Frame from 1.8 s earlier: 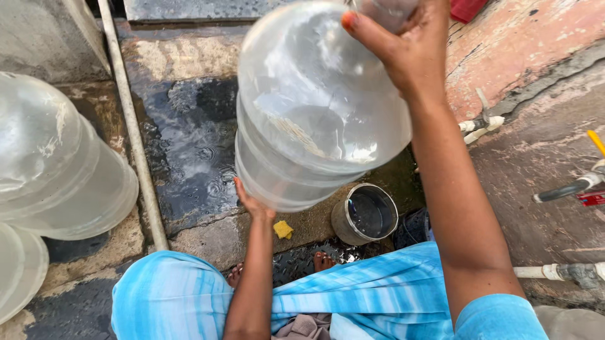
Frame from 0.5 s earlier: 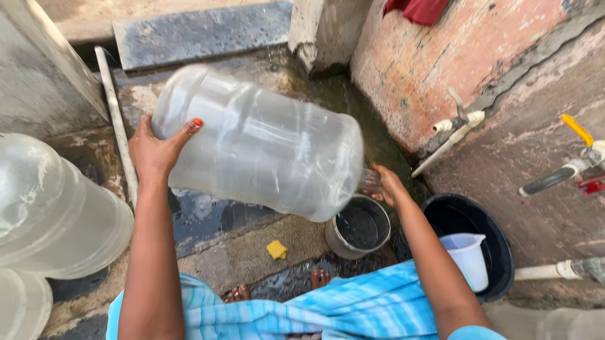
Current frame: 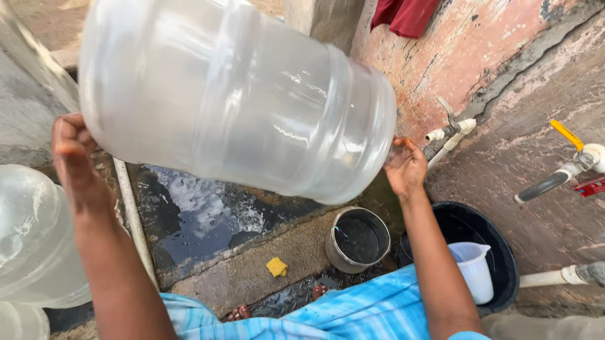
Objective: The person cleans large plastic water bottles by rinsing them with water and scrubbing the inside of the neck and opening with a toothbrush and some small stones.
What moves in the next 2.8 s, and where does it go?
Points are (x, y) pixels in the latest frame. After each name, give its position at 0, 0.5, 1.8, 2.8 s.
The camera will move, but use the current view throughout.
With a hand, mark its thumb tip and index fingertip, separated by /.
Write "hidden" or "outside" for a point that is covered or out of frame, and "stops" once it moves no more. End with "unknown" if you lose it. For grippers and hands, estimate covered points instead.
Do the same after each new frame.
clear unmarked water bottle: (236, 99) (246, 208) (209, 101) (242, 113)
left hand: (66, 156)/(87, 127) (180, 165)/(144, 180) (43, 149)/(41, 130) (127, 143)/(108, 123)
right hand: (407, 141)/(398, 142) (353, 189)/(344, 204) (407, 136)/(394, 131) (396, 142)/(383, 142)

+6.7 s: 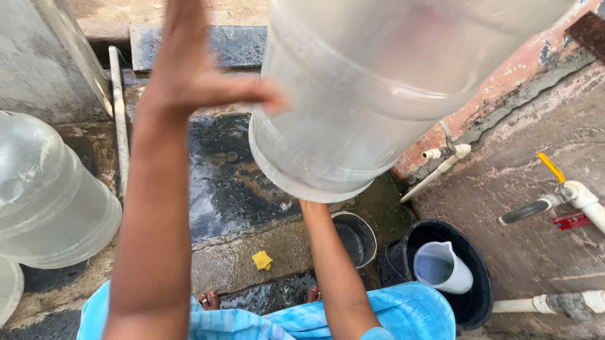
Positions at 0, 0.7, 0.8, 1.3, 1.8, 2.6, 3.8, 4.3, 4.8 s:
clear unmarked water bottle: (378, 76) (337, 84) (330, 86) (283, 72) (334, 59) (338, 11) (320, 53) (271, 48) (352, 52)
left hand: (273, 116)/outside (337, 175)/(313, 144) (336, 167)/(311, 139) (287, 137)/(270, 118) (279, 137)/(281, 133) (267, 130)/(281, 124) (160, 84)/(217, 53) (149, 91)/(187, 78) (216, 89)/(214, 44)
right hand: (311, 140)/(300, 136) (326, 145)/(319, 143) (326, 143)/(319, 142) (357, 180)/(355, 178) (286, 141)/(297, 126) (300, 113)/(308, 106) (300, 147)/(310, 129) (287, 149)/(304, 125) (288, 143)/(301, 125)

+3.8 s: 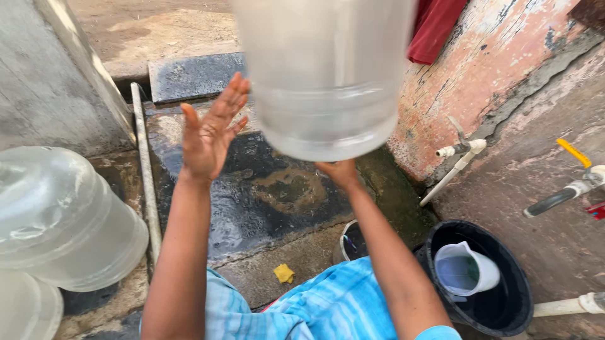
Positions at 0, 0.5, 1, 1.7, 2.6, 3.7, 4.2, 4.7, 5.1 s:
clear unmarked water bottle: (326, 71) (280, 71) (356, 67) (213, 83) (220, 103) (369, 93) (247, 107) (357, 106) (285, 117)
left hand: (183, 110)/(231, 79) (172, 118)/(205, 104) (232, 111)/(228, 72) (137, 115)/(156, 83) (142, 136)/(151, 113) (178, 117)/(217, 75) (140, 120)/(174, 91) (192, 112)/(221, 74) (175, 119)/(188, 92)
right hand: (313, 161)/(322, 143) (300, 164)/(315, 139) (301, 157)/(312, 139) (290, 155)/(305, 127) (284, 170)/(304, 134) (300, 168)/(309, 150) (297, 176)/(307, 151) (331, 157)/(341, 139) (303, 171)/(313, 148)

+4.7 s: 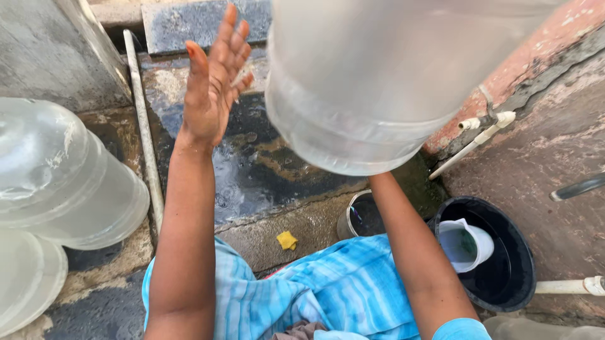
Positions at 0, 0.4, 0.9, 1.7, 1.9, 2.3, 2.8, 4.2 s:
clear unmarked water bottle: (378, 71) (298, 78) (368, 65) (389, 8) (364, 7) (356, 20) (391, 31) (237, 25)
left hand: (190, 62)/(226, 18) (170, 72)/(186, 41) (217, 64)/(232, 35) (292, 106)/(308, 102) (289, 115)/(306, 110) (293, 113)/(305, 114) (286, 110)/(303, 109) (291, 115)/(303, 106)
right hand: (344, 128)/(355, 109) (313, 142)/(324, 117) (311, 123)/(325, 106) (309, 108)/(317, 97) (304, 108)/(317, 95) (300, 109)/(308, 97) (319, 103)/(326, 95) (322, 119)/(353, 90)

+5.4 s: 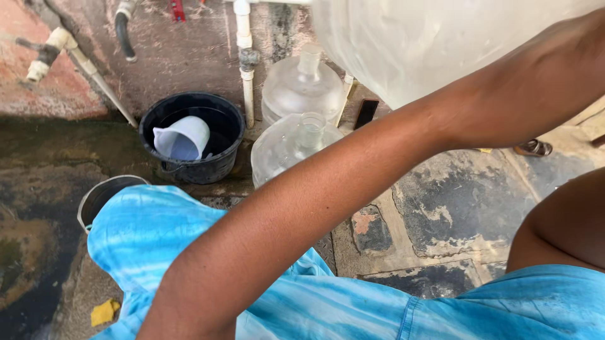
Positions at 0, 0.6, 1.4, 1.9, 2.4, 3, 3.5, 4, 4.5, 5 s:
clear unmarked water bottle: (425, 42) (365, 83) (140, 118) stops
blue and purple toothbrush: hidden hidden hidden hidden hidden hidden (36, 282) (75, 201) (55, 196) (55, 196)
left hand: outside (380, 76)/(397, 91) unknown
right hand: (414, 52)/(421, 6) (388, 69)/(399, 54) (279, 63)/(290, 28) (98, 203)/(61, 173) (61, 237)/(56, 216) outside (65, 271)/(68, 278) (103, 224)/(99, 213) (109, 238)/(108, 224) (99, 242)/(111, 241)

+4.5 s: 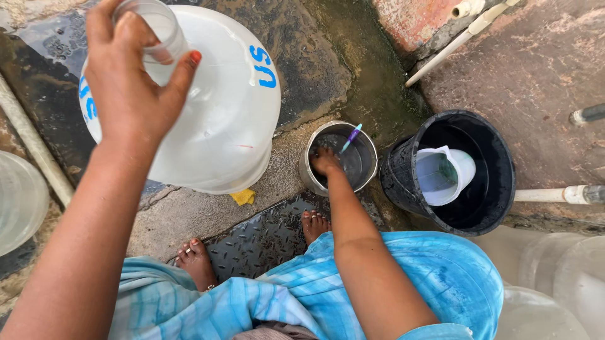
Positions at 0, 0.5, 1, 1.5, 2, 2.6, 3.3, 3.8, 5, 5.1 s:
water bottle with blue US lettering: (187, 104) (211, 95) (264, 111) (276, 125) (296, 135) (294, 135) (296, 136) (309, 138) (300, 133) (299, 131)
handful of small dark stones: hidden hidden (344, 149) (353, 151) (411, 123) (446, 83) (440, 81) (442, 82) (443, 81) (446, 78)
left hand: (181, 66)/(150, 60) (245, 65)/(197, 4) (316, 92)/(301, 31) (323, 91)/(307, 27) (367, 118)/(369, 60) (379, 132)/(394, 78) stops
right hand: (311, 159)/(319, 147) (307, 158)/(307, 160) (355, 136)/(349, 137) (367, 137)/(365, 135) (431, 115)/(433, 111) (485, 66)/(482, 60) (495, 61)/(466, 56) (495, 64)/(467, 58) (527, 80)/(450, 63) (527, 76)/(452, 62)

